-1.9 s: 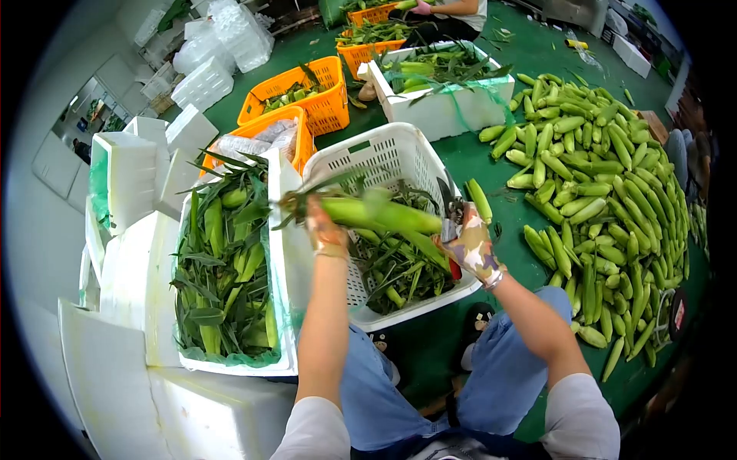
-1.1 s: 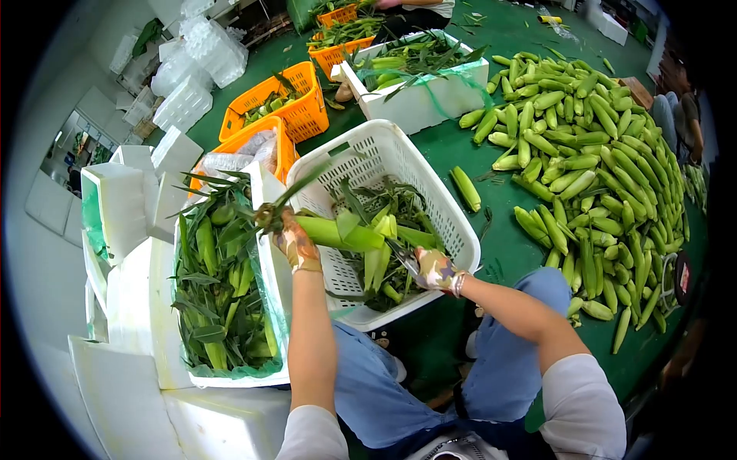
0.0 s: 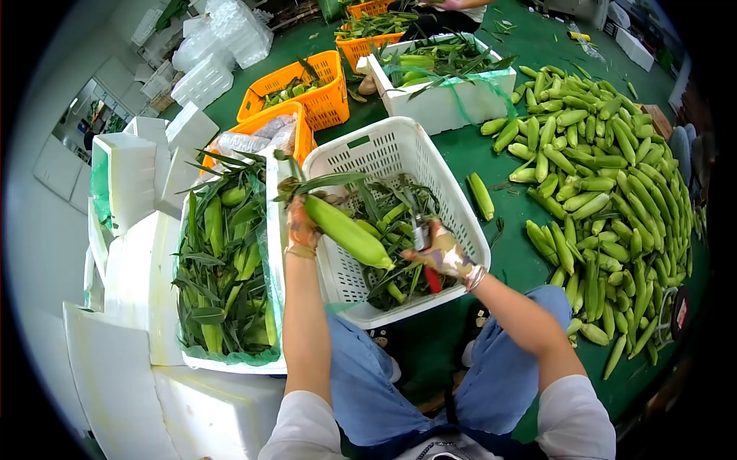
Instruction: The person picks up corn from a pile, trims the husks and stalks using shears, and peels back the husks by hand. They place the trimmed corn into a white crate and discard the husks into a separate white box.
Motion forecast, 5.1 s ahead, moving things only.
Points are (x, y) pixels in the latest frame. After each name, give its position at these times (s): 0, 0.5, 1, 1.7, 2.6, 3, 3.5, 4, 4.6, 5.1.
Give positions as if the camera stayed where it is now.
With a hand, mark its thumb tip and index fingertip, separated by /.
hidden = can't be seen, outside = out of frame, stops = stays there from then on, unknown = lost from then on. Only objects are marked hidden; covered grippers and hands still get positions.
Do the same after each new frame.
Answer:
red-handled shears: (424, 245) (418, 260) (460, 244) (454, 256) (603, 248) (610, 242) (478, 294) (423, 264) (423, 262) (434, 265)
green ear of corn: (344, 231) (389, 225) (398, 231) (380, 255) hidden hidden hidden hidden hidden hidden
green ear of corn: (212, 332) (212, 332) (212, 332) (212, 332) (212, 332) (210, 324) (221, 206) (381, 212) (380, 218) (397, 216)
left hand: (298, 188)/(320, 193) (383, 224)/(373, 216) (399, 256)/(383, 228) (369, 253)/(394, 249) (270, 228)/(269, 222) (207, 298)/(205, 297) (199, 169)/(206, 164) (334, 190)/(340, 188) (337, 199)/(338, 202) (412, 218)/(395, 211)
right hand: (405, 255)/(425, 227) (398, 272)/(403, 246) (440, 245)/(440, 224) (441, 267)/(429, 262) (608, 236)/(601, 235) (621, 223)/(616, 218) (450, 305)/(460, 264) (412, 270)/(438, 239) (408, 269)/(425, 253) (413, 271)/(422, 244)

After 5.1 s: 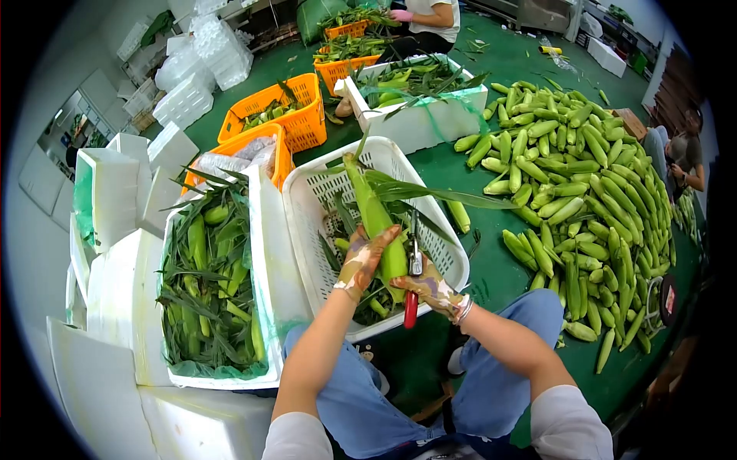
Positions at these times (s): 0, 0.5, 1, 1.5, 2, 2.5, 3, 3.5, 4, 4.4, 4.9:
red-handled shears: (415, 270) (450, 247) (424, 272) (418, 249) (432, 287) (439, 285) (561, 243) (582, 301) (604, 260) (477, 273) (307, 339)
green ear of corn: (378, 224) (394, 236) (355, 254) (364, 269) (384, 266) (414, 258) (525, 235) hidden hidden hidden hidden
left hand: (391, 228)/(374, 223) (395, 264)/(377, 231) (360, 245)/(363, 229) (359, 252)/(365, 246) (392, 234)/(394, 232) (419, 230)/(434, 229) (355, 214)/(363, 217) (379, 236)/(377, 241) (320, 257)/(320, 258) (227, 355)/(224, 353) (237, 344)/(225, 334)
right hand: (395, 277)/(402, 252) (430, 256)/(424, 233) (412, 284)/(410, 282) (398, 241)/(395, 246) (417, 273)/(416, 276) (426, 274)/(431, 271) (548, 249)/(554, 242) (579, 295)/(592, 293) (601, 258)/(612, 252) (465, 293)/(472, 254) (295, 357)/(304, 327)

